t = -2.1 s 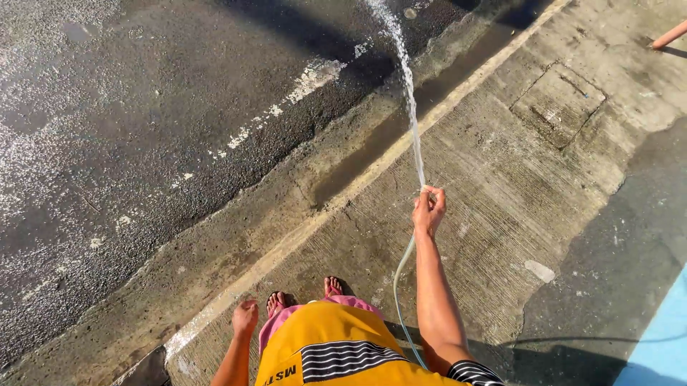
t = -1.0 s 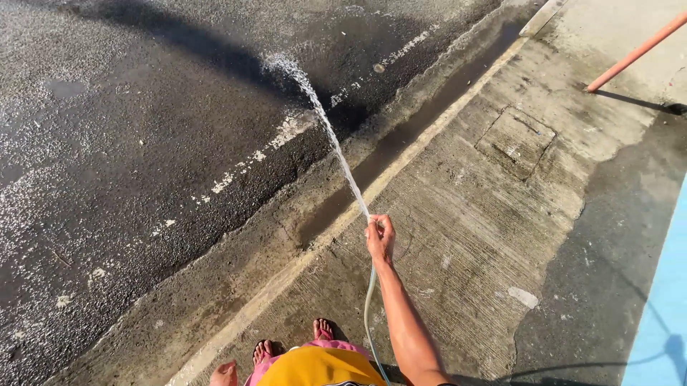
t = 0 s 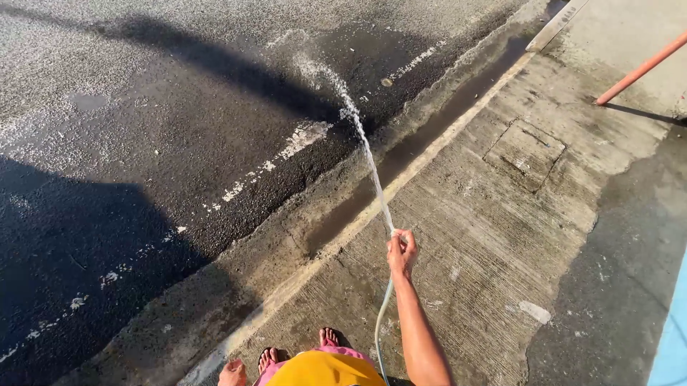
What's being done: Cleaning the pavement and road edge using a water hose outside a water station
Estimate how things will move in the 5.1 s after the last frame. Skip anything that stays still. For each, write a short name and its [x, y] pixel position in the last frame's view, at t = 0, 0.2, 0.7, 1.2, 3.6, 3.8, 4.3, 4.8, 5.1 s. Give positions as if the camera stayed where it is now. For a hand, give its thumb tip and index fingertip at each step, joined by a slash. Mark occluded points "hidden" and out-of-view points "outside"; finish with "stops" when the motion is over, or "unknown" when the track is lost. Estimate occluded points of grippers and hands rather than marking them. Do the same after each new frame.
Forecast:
pale green water hose: [382, 310] [383, 311] [393, 308] [403, 307] [487, 207] [494, 201] [481, 206] [478, 211] [486, 207]
left hand: [245, 358]/[243, 360] [245, 362]/[244, 364] [244, 365]/[244, 364] [251, 361]/[253, 358] [337, 250]/[335, 252] [336, 247]/[333, 250] [331, 251]/[330, 256] stops
right hand: [395, 233]/[394, 232] [400, 233]/[399, 232] [419, 228]/[420, 227] [435, 226]/[436, 226] [499, 137]/[498, 133] [503, 134]/[502, 131] [494, 139]/[492, 135] [496, 142]/[495, 139] [503, 136]/[502, 131]

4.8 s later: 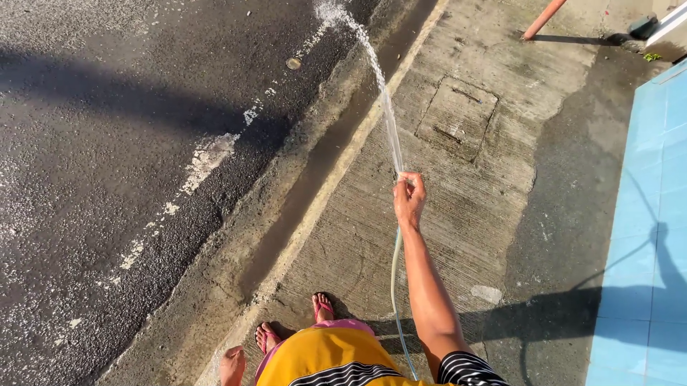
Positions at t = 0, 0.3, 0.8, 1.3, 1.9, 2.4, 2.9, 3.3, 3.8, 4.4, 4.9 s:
pale green water hose: [393, 276] [401, 271] [406, 268] [405, 267] [410, 266] [416, 261] [411, 261] [401, 265] [393, 269] stops
right hand: [401, 178]/[399, 175] [408, 171]/[405, 167] [418, 160]/[417, 155] [419, 162]/[417, 157] [430, 157]/[429, 153] [441, 152]/[439, 148] [428, 154]/[426, 150] [408, 161]/[405, 157] [400, 168]/[398, 164] [403, 158]/[401, 153] [396, 165]/[393, 162]

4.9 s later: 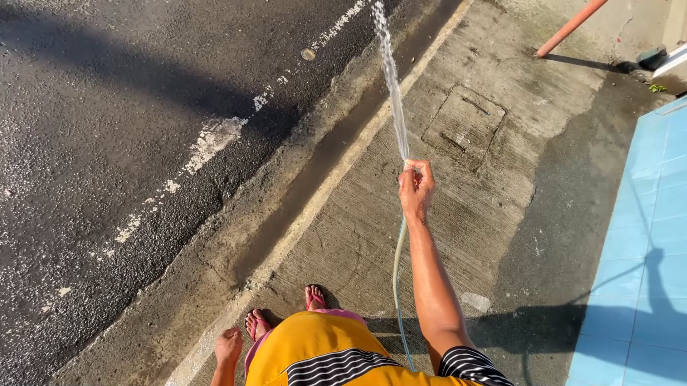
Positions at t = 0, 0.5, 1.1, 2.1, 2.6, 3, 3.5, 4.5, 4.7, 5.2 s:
pale green water hose: [396, 266] [388, 272] [393, 270] [404, 279] [402, 274] [398, 269] [385, 267] stops
left hand: [238, 330]/[240, 325] [238, 330]/[240, 326] [243, 332]/[242, 326] [244, 332]/[245, 326] [243, 337]/[241, 329] [245, 327]/[245, 323] [240, 245]/[229, 215] [248, 268]/[244, 230] [244, 266]/[240, 229] [267, 291]/[235, 233]
right hand: [408, 167]/[406, 164] [403, 176]/[401, 172] [415, 171]/[412, 168] [437, 199]/[438, 197] [431, 192]/[431, 189] [425, 184]/[425, 184] [411, 175]/[410, 171] stops

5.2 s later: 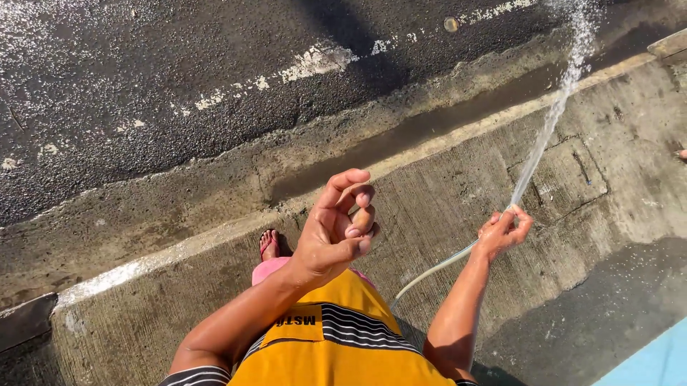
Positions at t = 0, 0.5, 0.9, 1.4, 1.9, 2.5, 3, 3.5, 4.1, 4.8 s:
pale green water hose: [434, 269] [435, 269] [435, 268] [434, 269] [433, 269] [427, 271] [411, 274] [376, 286] [357, 294] [377, 306]
left hand: [371, 243]/[366, 173] [368, 256]/[363, 192] [365, 259]/[363, 193] [367, 257]/[364, 194] [370, 255]/[363, 194] [358, 243]/[347, 187] [376, 255]/[384, 234] [401, 259]/[398, 248] [386, 262]/[387, 253] [291, 265]/[286, 261]
right hand: [511, 210]/[515, 205] [511, 211]/[514, 204] [512, 208]/[515, 202] [511, 208]/[514, 202] [510, 209]/[512, 203] [501, 209]/[504, 203] [465, 202]/[466, 198] [421, 201]/[419, 196] [406, 213]/[409, 201] [425, 251]/[428, 243]

